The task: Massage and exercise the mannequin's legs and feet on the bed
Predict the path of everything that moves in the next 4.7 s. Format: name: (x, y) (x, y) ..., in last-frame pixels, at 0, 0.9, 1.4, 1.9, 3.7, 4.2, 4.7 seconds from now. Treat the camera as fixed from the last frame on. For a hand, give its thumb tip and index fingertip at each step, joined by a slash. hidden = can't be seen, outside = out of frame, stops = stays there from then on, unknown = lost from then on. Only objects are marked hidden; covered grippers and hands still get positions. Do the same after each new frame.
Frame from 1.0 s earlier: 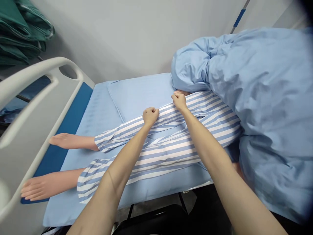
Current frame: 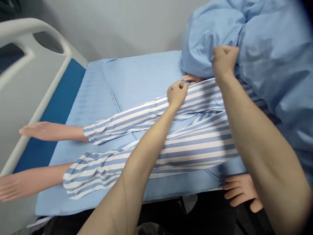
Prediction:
left hand: (187, 84)/(181, 92) (96, 112)/(90, 122) (96, 109)/(92, 118) (111, 109)/(107, 116) (173, 87)/(168, 94) (177, 77)/(178, 88) (181, 79)/(185, 92)
right hand: (210, 55)/(213, 64) (165, 88)/(167, 92) (107, 105)/(114, 108) (127, 99)/(133, 103) (182, 77)/(187, 85) unknown

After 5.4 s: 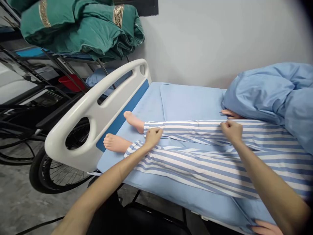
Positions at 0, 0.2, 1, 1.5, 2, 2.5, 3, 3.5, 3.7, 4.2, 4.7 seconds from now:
left hand: (163, 130)/(159, 136) (152, 136)/(148, 145) (147, 138)/(147, 147) (157, 138)/(158, 146) (175, 145)/(174, 154) (199, 143)/(199, 152) (218, 148)/(218, 159) (233, 159)/(226, 166) (234, 159)/(228, 168) (175, 143)/(173, 152) (150, 142)/(147, 148)

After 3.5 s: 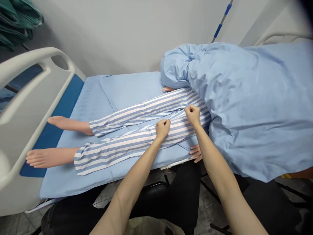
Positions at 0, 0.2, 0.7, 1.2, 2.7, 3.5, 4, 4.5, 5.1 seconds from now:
left hand: (168, 120)/(165, 127) (168, 120)/(166, 127) (120, 128)/(121, 136) (100, 139)/(98, 146) (122, 127)/(122, 136) (150, 124)/(148, 132) (156, 124)/(154, 131) (166, 120)/(162, 127) (158, 117)/(157, 126)
right hand: (186, 110)/(190, 114) (188, 112)/(192, 116) (187, 113)/(191, 116) (178, 112)/(181, 116) (133, 123)/(138, 129) (156, 116)/(160, 123) (170, 115)/(174, 123) (183, 108)/(187, 115) (188, 110)/(192, 115)

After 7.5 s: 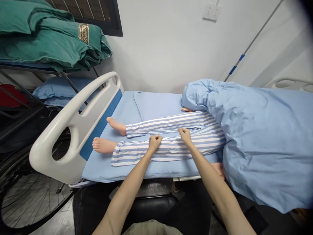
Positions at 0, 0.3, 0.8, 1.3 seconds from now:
left hand: (161, 138)/(158, 142) (165, 134)/(161, 138) (180, 135)/(177, 140) (181, 137)/(178, 141)
right hand: (178, 128)/(183, 134) (189, 132)/(193, 137) (189, 130)/(194, 135) (206, 131)/(210, 135)

